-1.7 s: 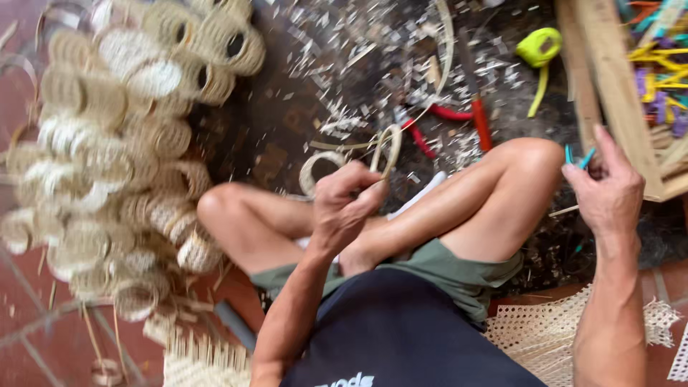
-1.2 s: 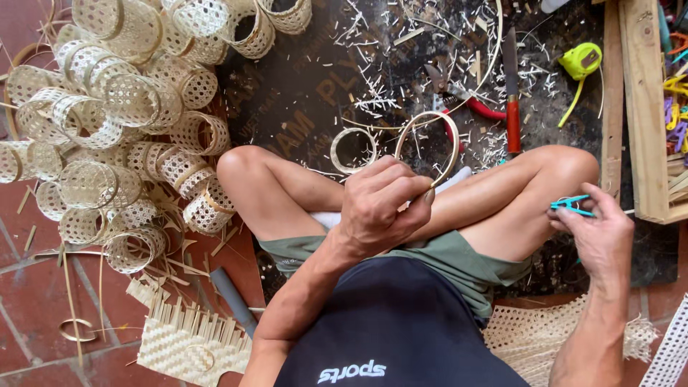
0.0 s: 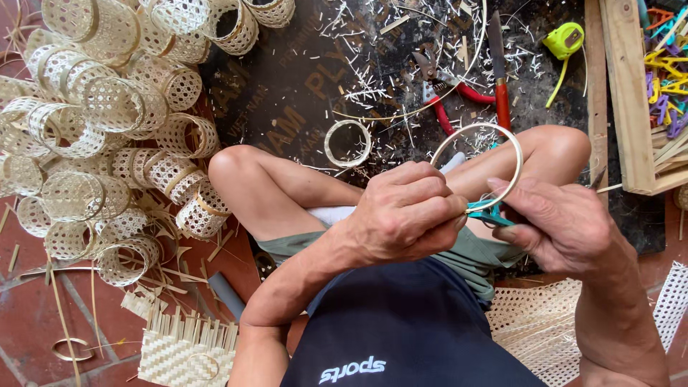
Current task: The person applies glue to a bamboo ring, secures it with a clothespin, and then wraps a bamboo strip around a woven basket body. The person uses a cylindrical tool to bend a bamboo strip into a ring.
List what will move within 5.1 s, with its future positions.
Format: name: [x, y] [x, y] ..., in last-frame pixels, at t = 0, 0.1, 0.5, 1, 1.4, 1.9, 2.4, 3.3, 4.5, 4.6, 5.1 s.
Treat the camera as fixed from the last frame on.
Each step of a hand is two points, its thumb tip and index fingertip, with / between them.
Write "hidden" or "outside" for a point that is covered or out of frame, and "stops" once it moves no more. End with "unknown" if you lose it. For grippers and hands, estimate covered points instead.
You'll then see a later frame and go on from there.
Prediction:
thin bamboo ring: [476, 167] [480, 166] [478, 149] [479, 147] [458, 144] [460, 142] [436, 140] [411, 163] [448, 148] [435, 151] [430, 146]
teal plastic clothespin: [487, 213] [489, 212] [488, 199] [481, 191] [465, 188] [469, 189] [446, 178] [409, 196] [438, 177] [429, 181] [437, 187]
left hand: [464, 213]/[463, 206] [463, 212]/[465, 204] [463, 197]/[463, 188] [464, 194]/[463, 186] [450, 193]/[445, 184] [447, 189]/[446, 176] [429, 189]/[425, 182] [403, 207]/[405, 197] [428, 208]/[405, 171] [416, 202]/[407, 172] [421, 199]/[424, 187]
right hand: [496, 222]/[496, 180] [498, 227]/[499, 180] [499, 213]/[500, 167] [472, 210]/[480, 177] [461, 205]/[466, 170] [467, 200]/[481, 168] [450, 205]/[442, 161] [415, 203]/[408, 198] [447, 209]/[444, 189] [441, 208]/[437, 191] [453, 193]/[437, 185]

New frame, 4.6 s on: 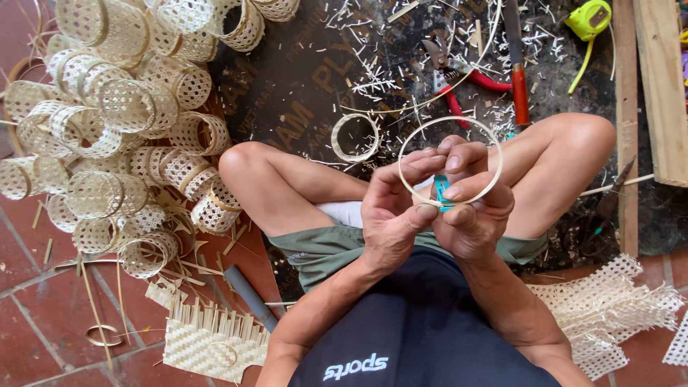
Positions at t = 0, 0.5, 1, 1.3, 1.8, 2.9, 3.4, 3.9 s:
thin bamboo ring: [450, 160] [445, 156] [427, 157] [442, 170] [460, 204] [439, 283] [417, 140] [436, 150]
teal plastic clothespin: [443, 192] [452, 200] [426, 198] [437, 213] [450, 238] [407, 303] [409, 182] [430, 193]
left hand: [430, 213]/[421, 180] [434, 211]/[439, 198] [408, 202]/[416, 196] [419, 217]/[426, 214] [430, 242]/[435, 236] [394, 294]/[399, 290] [391, 180]/[398, 178] [411, 198]/[419, 191]
right hand: [456, 222]/[452, 202] [469, 207]/[452, 197] [484, 178]/[454, 186] [495, 190]/[472, 209] [463, 176]/[452, 152] [442, 259]/[423, 253] [480, 161]/[442, 157] [494, 161]/[466, 177]

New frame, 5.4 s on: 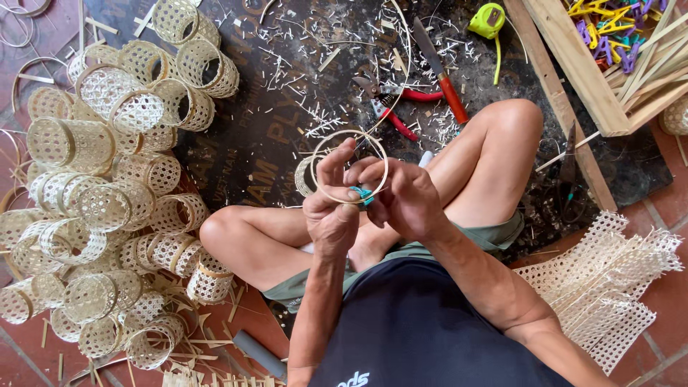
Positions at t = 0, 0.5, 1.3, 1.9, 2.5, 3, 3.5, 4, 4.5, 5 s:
thin bamboo ring: [349, 167] [355, 176] [387, 173] [382, 166] [372, 163] [341, 187] [333, 233] [338, 232] [338, 234] [343, 230]
teal plastic clothespin: [362, 196] [388, 187] [403, 204] [398, 201] [386, 202] [364, 209] hidden hidden hidden hidden
left hand: [352, 208]/[354, 198] [391, 224]/[373, 171] [372, 240]/[393, 199] [370, 210]/[391, 186] [367, 200]/[371, 193] [335, 211]/[339, 210] [338, 241]/[342, 250] [343, 239]/[346, 248] [345, 239]/[347, 246] [354, 235]/[356, 239]
right hand: [405, 176]/[369, 180] [406, 189]/[379, 186] [397, 219]/[391, 190] [410, 198]/[422, 170] [389, 223]/[381, 181] [366, 223]/[359, 203] [347, 239]/[339, 228] [350, 234]/[345, 230] [350, 236]/[346, 234] [359, 235]/[355, 235]

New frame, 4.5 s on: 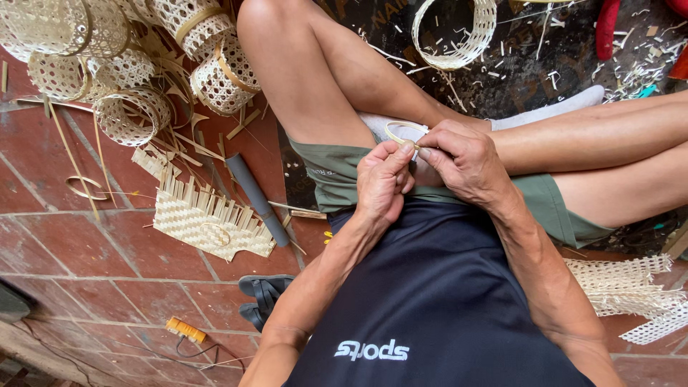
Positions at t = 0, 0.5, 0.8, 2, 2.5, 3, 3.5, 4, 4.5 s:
thin bamboo ring: [406, 135] [410, 131] [412, 141] [418, 221] [414, 226] [379, 198] [334, 114] [344, 111] [348, 107]
teal plastic clothespin: hidden hidden [438, 161] [438, 161] [438, 161] [438, 161] [438, 161] [461, 132] [362, 129]
left hand: [407, 144]/[404, 152] [417, 144]/[414, 148] [407, 154]/[413, 128] [410, 203]/[413, 209] [400, 206]/[406, 214] [367, 189]/[370, 195] [323, 138]/[329, 139] [339, 134]/[347, 135] [345, 132]/[352, 134]
right hand: [424, 151]/[421, 146] [428, 152]/[424, 148] [435, 157]/[435, 161] [434, 209]/[427, 199] [437, 214]/[419, 206] [406, 194]/[383, 185] [411, 104]/[414, 88] [460, 147]/[462, 124] [378, 145]/[365, 125]

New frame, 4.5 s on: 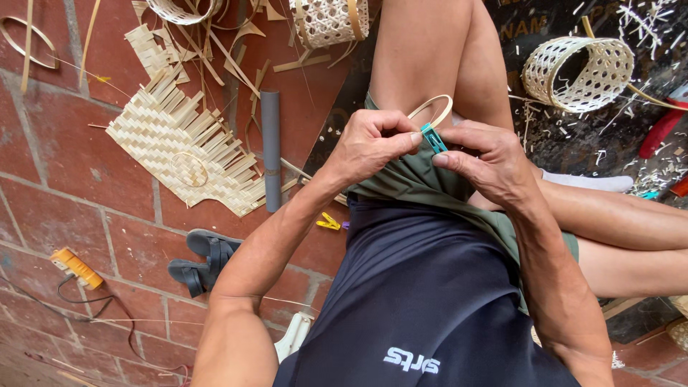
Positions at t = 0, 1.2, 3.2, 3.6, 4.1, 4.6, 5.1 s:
thin bamboo ring: [429, 114] [533, 169] [577, 171] [588, 234] [597, 253] [608, 254] [606, 254]
teal plastic clothespin: [434, 141] [529, 199] [625, 139] [631, 202] [638, 232] [647, 243] [644, 244]
white glue bottle with red cap: hidden hidden outside [680, 318] [674, 334] stops
left hand: [416, 136]/[417, 141] [481, 171]/[493, 152] [547, 181]/[548, 183] [561, 254]/[553, 248] [570, 280]/[563, 274] [580, 291]/[580, 282] [577, 289]/[577, 281]
right hand: [438, 162]/[432, 137] [581, 197]/[570, 172] outside [645, 309]/outside [638, 326]/outside [632, 323]/outside [635, 324]/outside

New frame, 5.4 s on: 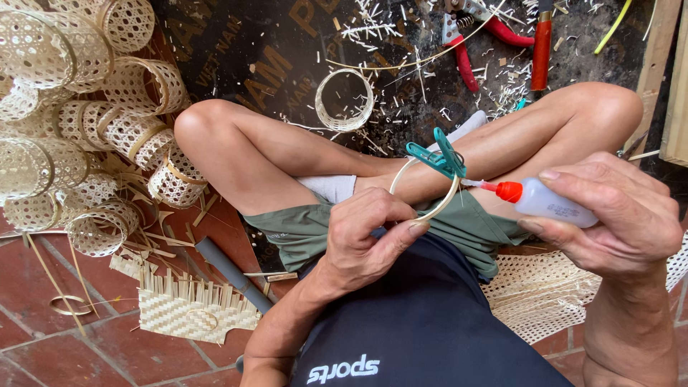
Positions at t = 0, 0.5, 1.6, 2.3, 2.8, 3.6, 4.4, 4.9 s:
thin bamboo ring: [424, 186] [424, 187] [416, 196] [407, 197] [405, 197] [392, 156] [394, 90] [419, 47]
teal plastic clothespin: [440, 157] [442, 157] [436, 160] [427, 157] [424, 158] [413, 115] [401, 39] outside
white glue bottle with red cap: [548, 201] [549, 201] [549, 203] [539, 201] [534, 203] [515, 147] [589, 35] [620, 24]
left hand: [423, 222]/[411, 220] [419, 223]/[407, 219] [397, 229]/[387, 225] [386, 225]/[378, 224] [388, 228]/[379, 225] [382, 180]/[375, 183] [353, 107]/[357, 117] [351, 39]/[369, 55]
right hand: [521, 213]/[550, 172] [521, 213]/[549, 174] [528, 212]/[543, 180] [527, 225]/[535, 182] [526, 223]/[532, 176] [506, 171]/[511, 126] [596, 69]/outside [630, 37]/[616, 8]

